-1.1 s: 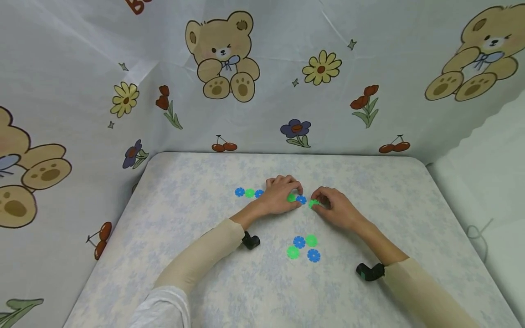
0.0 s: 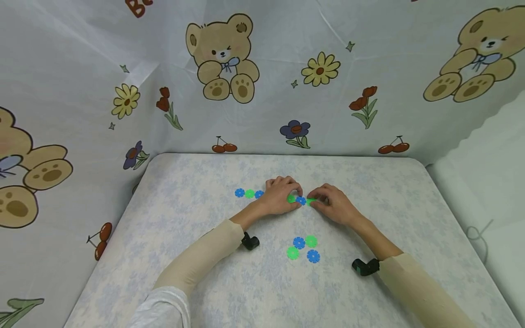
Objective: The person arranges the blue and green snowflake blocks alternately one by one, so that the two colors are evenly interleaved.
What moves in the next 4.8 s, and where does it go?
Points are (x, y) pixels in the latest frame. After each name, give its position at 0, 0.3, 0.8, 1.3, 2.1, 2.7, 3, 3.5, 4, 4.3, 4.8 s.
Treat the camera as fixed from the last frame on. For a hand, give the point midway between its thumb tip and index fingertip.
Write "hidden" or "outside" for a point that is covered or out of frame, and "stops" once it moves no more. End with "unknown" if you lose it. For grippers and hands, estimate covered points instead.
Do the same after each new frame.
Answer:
blue snowflake block: (299, 242) (299, 242) (299, 242) (300, 242) (302, 235) (313, 222) (322, 213) (324, 203) stops
left hand: (305, 201) (305, 201) (306, 201) (315, 201) stops
right hand: (314, 201) (315, 202) (305, 241) (303, 244) (306, 237) (317, 224) (326, 214) (328, 205) (327, 204) (327, 203) (316, 236)

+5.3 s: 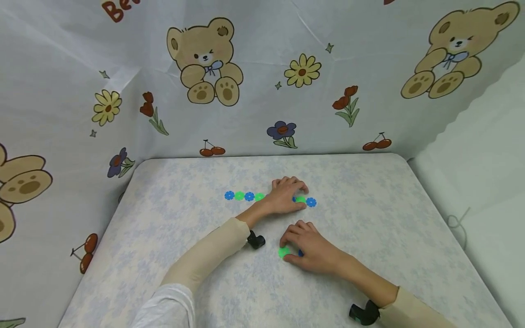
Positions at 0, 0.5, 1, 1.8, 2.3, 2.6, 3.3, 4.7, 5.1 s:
green snowflake block: (284, 252) (289, 236) (308, 221) (323, 203) stops
blue snowflake block: (301, 253) (301, 253) (301, 253) (301, 253) (301, 253) (301, 253) (305, 254) (328, 228) (336, 208)
left hand: (311, 199) (312, 200) (314, 201) (314, 202) (313, 201) (313, 201) (321, 202) (327, 204) (327, 204)
right hand: (286, 255) (292, 238) (311, 223) (327, 204) (325, 202) (325, 201) (306, 261) (329, 230) (337, 210)

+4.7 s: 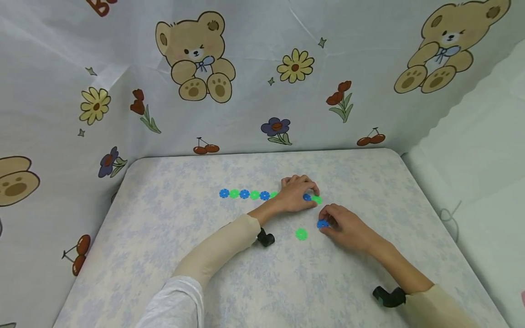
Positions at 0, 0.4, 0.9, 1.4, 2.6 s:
blue snowflake block: (323, 224) (331, 204) (328, 199) stops
right hand: (324, 226) (332, 206) (330, 200) (329, 199) (310, 233)

